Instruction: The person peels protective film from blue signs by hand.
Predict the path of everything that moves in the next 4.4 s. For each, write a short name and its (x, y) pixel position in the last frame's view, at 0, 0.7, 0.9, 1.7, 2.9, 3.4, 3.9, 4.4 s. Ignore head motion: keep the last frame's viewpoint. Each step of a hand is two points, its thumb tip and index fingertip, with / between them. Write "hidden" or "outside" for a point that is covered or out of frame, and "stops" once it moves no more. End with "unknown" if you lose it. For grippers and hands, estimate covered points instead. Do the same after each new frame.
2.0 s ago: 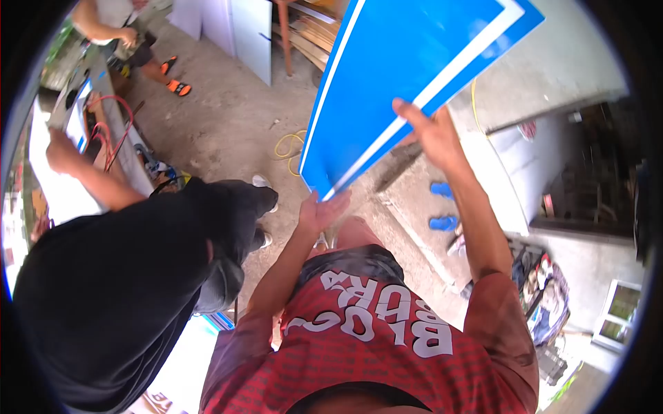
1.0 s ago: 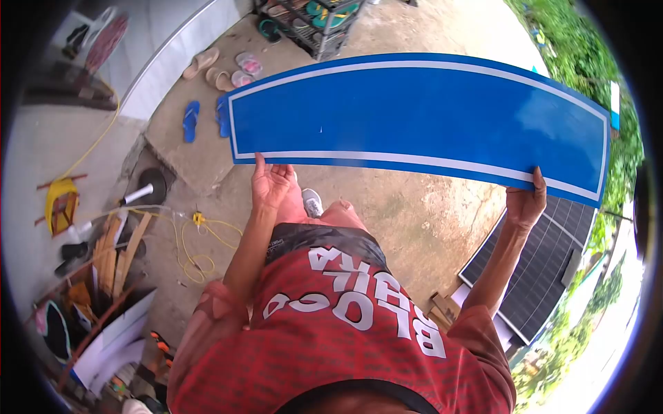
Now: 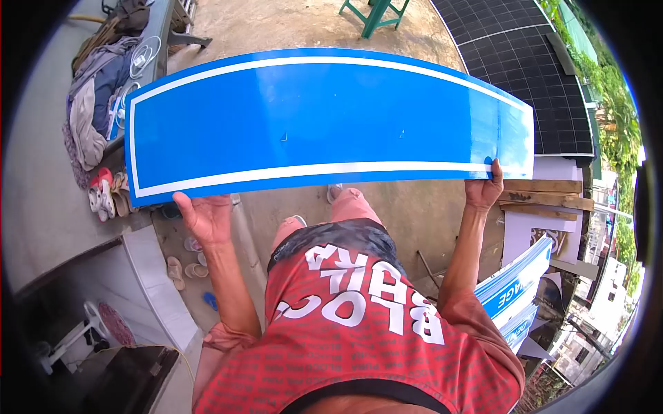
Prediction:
blank blue sign with white border: (337, 116) outside outside outside outside outside outside outside
left hand: (172, 202)/(185, 164) outside outside outside outside outside outside outside
right hand: (498, 162)/(493, 152) (494, 103)/(489, 93) (484, 82)/(479, 76) (508, 47)/(506, 48) outside/(522, 5) outside outside outside

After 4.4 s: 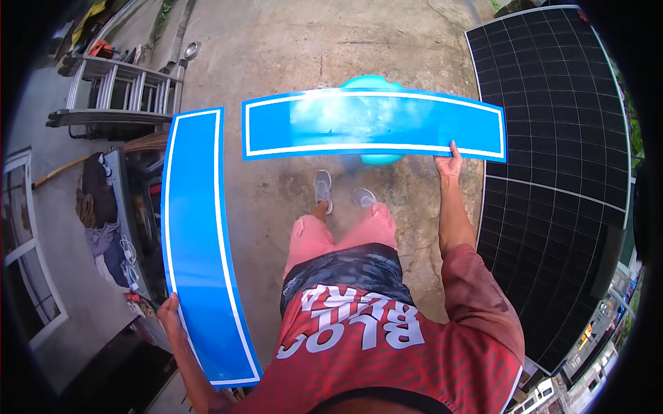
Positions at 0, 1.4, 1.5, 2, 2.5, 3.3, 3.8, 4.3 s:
blank blue sign with white border: (375, 122) (338, 132) stops
blank blue sign with white border: (197, 248) (409, 376) (412, 381) (405, 407) (422, 409) outside outside outside
left hand: (171, 292)/(180, 298) (405, 396)/(411, 395) (413, 400)/(420, 398) outside outside outside outside outside
right hand: (452, 140)/(450, 133) (388, 239)/(402, 238) (377, 258)/(384, 255) (336, 352)/(347, 347) (365, 407)/(379, 408) outside outside outside

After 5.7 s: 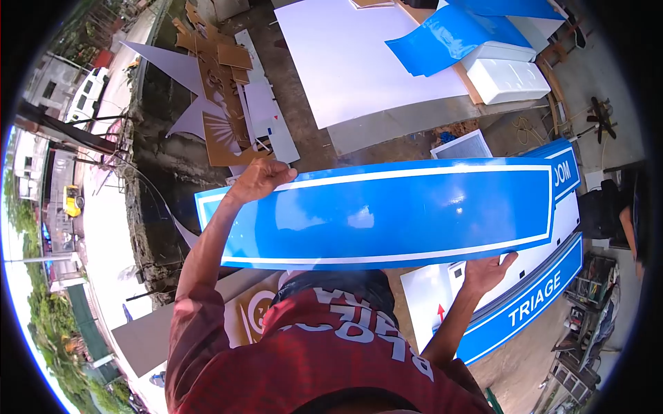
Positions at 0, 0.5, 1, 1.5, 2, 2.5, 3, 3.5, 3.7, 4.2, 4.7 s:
blank blue sign with white border: (378, 214) (359, 134) (360, 99) (334, 83) (340, 78) (345, 84) (344, 88) (357, 75) (384, 72) (432, 20) outside
left hand: (296, 174)/(289, 182) (275, 72)/(267, 85) (286, 27)/(277, 38) (314, 18)/(305, 21) (343, 20)/(340, 22) (354, 8)/(356, 9) (326, 20)/(325, 26) (377, 21)/(382, 29) (388, 11)/(381, 16) outside outside
right hand: (516, 255)/(500, 225) (489, 150)/(473, 131) (465, 113)/(452, 84) (392, 91)/(391, 81) (355, 90)/(352, 91) (352, 84)/(350, 85) (351, 85)/(351, 84) (353, 59)/(359, 58) (363, 41)/(370, 39) outside outside

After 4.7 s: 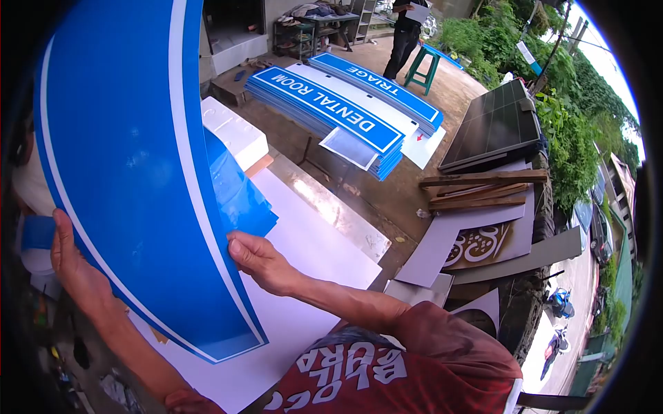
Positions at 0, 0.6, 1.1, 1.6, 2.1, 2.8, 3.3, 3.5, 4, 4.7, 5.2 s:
blank blue sign with white border: (140, 176) (152, 262) (257, 323) (265, 320) stops
left hand: (55, 215)/(71, 205) (99, 334)/(102, 314) (255, 371)/(260, 354) (266, 357)/(277, 350) (232, 390)/(236, 389) (185, 413)/(181, 412) (184, 390)/(173, 388) stops
right hand: (234, 241)/(228, 265) (170, 202)/(176, 217) (239, 289)/(249, 286) (250, 292)/(248, 290) (270, 331)/(275, 330) (343, 350)/(358, 353) (340, 411)/outside (338, 409)/(353, 413) (240, 373)/(231, 371) (206, 365)/(198, 365) (208, 375)/(200, 375)

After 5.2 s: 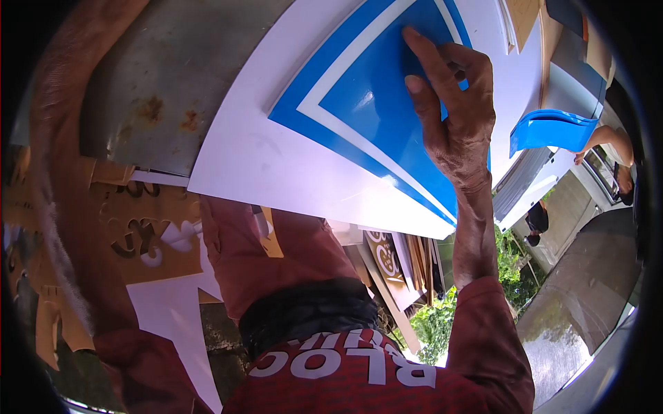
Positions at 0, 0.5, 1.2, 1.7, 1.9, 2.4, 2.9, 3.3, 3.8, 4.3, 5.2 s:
right hand: (407, 80)/(401, 43) (424, 72)/(421, 45) (412, 58)/(404, 33) (396, 58)/(400, 40) (399, 54)/(403, 36) (402, 56)/(402, 39) (394, 83)/(393, 37) (394, 142)/(389, 107) (432, 163)/(442, 134) (432, 194)/(447, 175) (455, 222)/(459, 217)

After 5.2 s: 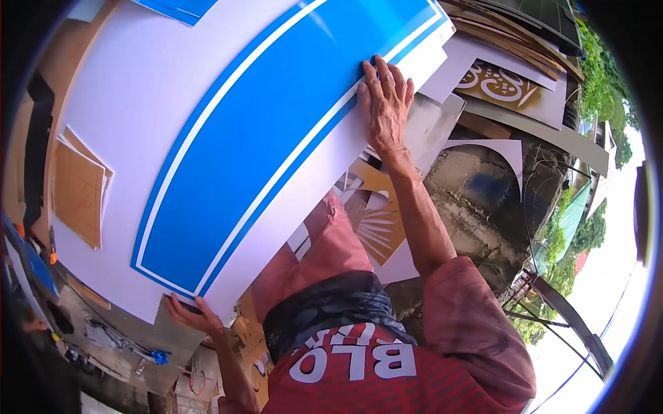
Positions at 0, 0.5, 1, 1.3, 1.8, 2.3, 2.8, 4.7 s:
left hand: (196, 297)/(171, 294) (180, 292)/(161, 292) (258, 84)/(232, 57) (287, 73)/(255, 38) (282, 76)/(248, 44) (282, 75)/(246, 45) (282, 77)/(243, 48) unknown
right hand: (362, 85)/(366, 64) (409, 28)/(413, 17) (431, 14)/(440, 4) (428, 8)/outside outside stops

